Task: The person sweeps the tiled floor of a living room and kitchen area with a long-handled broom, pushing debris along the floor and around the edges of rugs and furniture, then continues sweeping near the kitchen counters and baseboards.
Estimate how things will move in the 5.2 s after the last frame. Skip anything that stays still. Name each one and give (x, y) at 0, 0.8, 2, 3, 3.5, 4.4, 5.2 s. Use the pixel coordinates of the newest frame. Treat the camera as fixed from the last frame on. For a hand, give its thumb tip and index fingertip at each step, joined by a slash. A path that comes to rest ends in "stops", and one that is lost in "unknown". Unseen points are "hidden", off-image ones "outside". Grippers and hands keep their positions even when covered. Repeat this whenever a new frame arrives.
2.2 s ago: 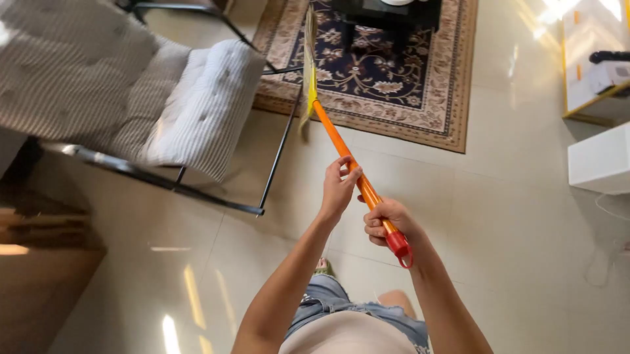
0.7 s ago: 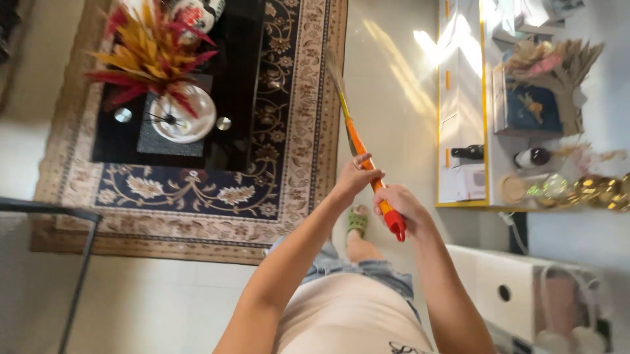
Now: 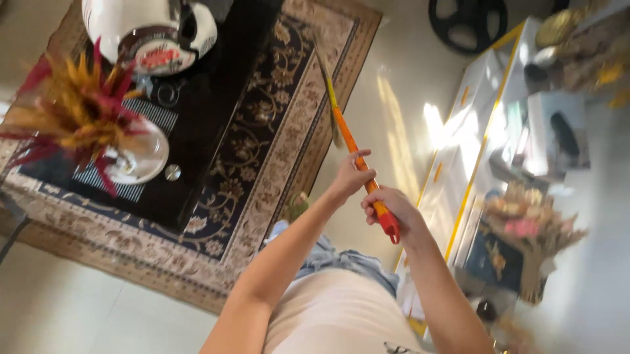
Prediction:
grass broom with orange handle: (344, 128) (332, 57) (299, 153) (312, 152) (298, 190) (223, 335) (292, 238)
left hand: (373, 172)/(369, 153) (333, 114)/(325, 110) (291, 233)/(283, 224) (315, 215)/(307, 207) (318, 203)/(312, 196) outside (266, 341)/(264, 325)
right hand: (370, 196)/(370, 196) (354, 101)/(357, 104) (347, 184)/(348, 183) (349, 185)/(351, 184) (391, 183)/(371, 177) outside/(277, 353) (334, 266)/(334, 263)

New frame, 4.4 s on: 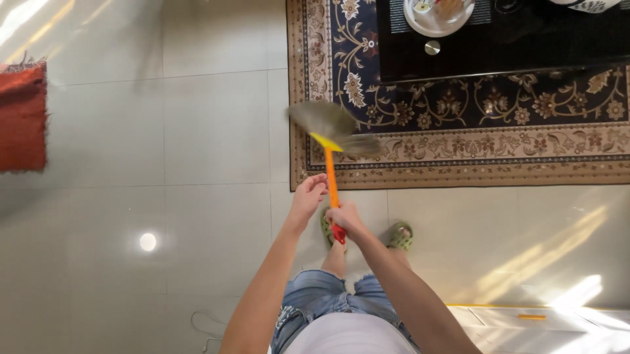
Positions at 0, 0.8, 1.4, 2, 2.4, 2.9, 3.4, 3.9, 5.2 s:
grass broom with orange handle: (329, 160) (456, 181) (225, 169) (327, 115) (237, 127) (134, 54) (309, 36) (206, 39) (175, 20)
left hand: (322, 184)/(325, 177) (358, 198)/(365, 191) (230, 177)/(236, 171) (254, 149)/(261, 142) (213, 132)/(221, 127) (184, 93)/(194, 90) (215, 62)/(224, 60) (244, 51)/(252, 47) (174, 61)/(186, 60)
right hand: (330, 215)/(331, 215) (446, 234)/(448, 233) (241, 209)/(241, 209) (323, 172)/(326, 169) (234, 167)/(234, 169) (182, 128)/(186, 116) (304, 85)/(309, 86) (255, 86)/(252, 82) (199, 115)/(215, 98)

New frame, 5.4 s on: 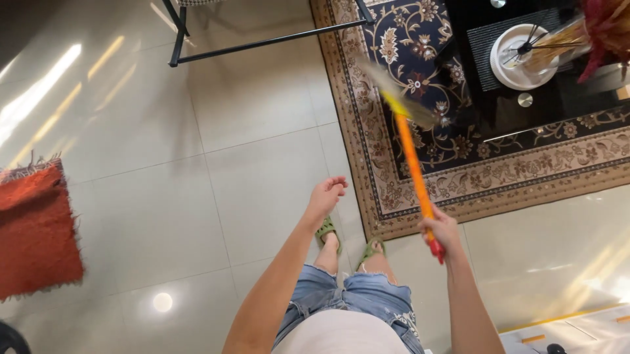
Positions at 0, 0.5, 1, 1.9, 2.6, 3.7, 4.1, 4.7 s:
grass broom with orange handle: (407, 138) (368, 189) (406, 247) (303, 297) (304, 312) (424, 349) outside outside
left hand: (340, 186)/(345, 180) (351, 205)/(355, 200) (398, 282)/(404, 276) (255, 328)/(263, 318) (240, 340)/(250, 331) (415, 333)/(422, 323) (549, 351)/(550, 341) outside
right hand: (421, 225)/(425, 202) (354, 255)/(355, 247) outside/(423, 333) outside/(279, 352) outside outside outside outside

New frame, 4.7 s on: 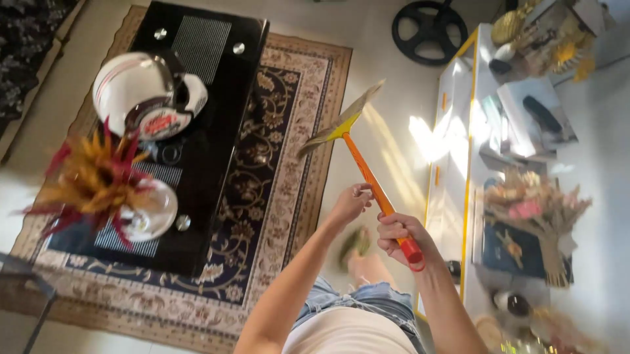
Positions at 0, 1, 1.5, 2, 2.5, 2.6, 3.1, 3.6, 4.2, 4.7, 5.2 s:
grass broom with orange handle: (353, 149) outside outside outside outside outside outside outside outside outside outside
left hand: (367, 194)/(370, 186) outside outside outside outside outside outside outside outside outside outside
right hand: (385, 218)/(388, 218) outside outside outside outside outside outside outside outside outside outside

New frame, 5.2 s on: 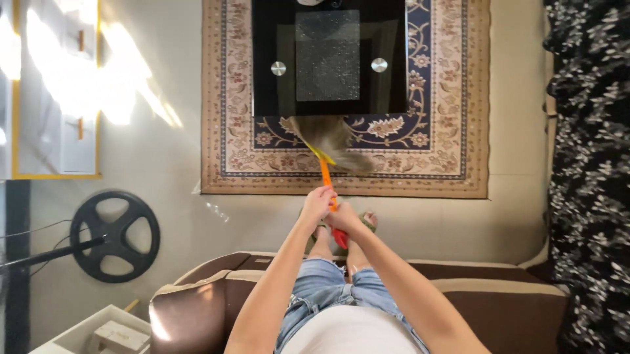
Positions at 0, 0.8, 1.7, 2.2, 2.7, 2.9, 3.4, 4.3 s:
grass broom with orange handle: (325, 170) (427, 170) (215, 147) (181, 220) (196, 85) (172, 24) (64, 102) (33, 73)
left hand: (331, 191)/(333, 187) (363, 184)/(366, 180) (274, 174)/(274, 168) (221, 200)/(221, 193) (194, 140)/(194, 135) (174, 111)/(174, 107) (114, 91)/(114, 86) (23, 57)/(29, 56)
right hand: (325, 215)/(328, 219) (422, 221)/(421, 219) (281, 205)/(274, 198) (241, 206)/(242, 201) (211, 74)/(215, 68) (184, 24)/(187, 26) (128, 92)/(127, 91) (56, 45)/(59, 45)

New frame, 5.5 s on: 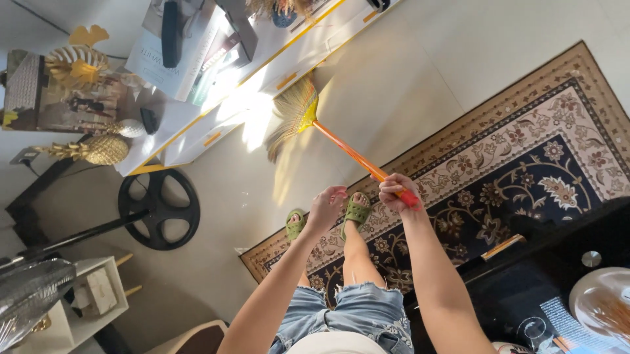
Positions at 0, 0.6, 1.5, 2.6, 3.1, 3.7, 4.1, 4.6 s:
grass broom with orange handle: (327, 132) (358, 150) outside (496, 97) stops
left hand: (340, 194)/(344, 188) (351, 204)/(354, 198) (478, 106)/(477, 105) (494, 65)/(499, 63) outside outside unknown
right hand: (388, 178)/(373, 176) (406, 220)/(396, 212) (556, 116)/(571, 101) (490, 89)/(502, 84) (629, 19)/(615, 19) outside unknown

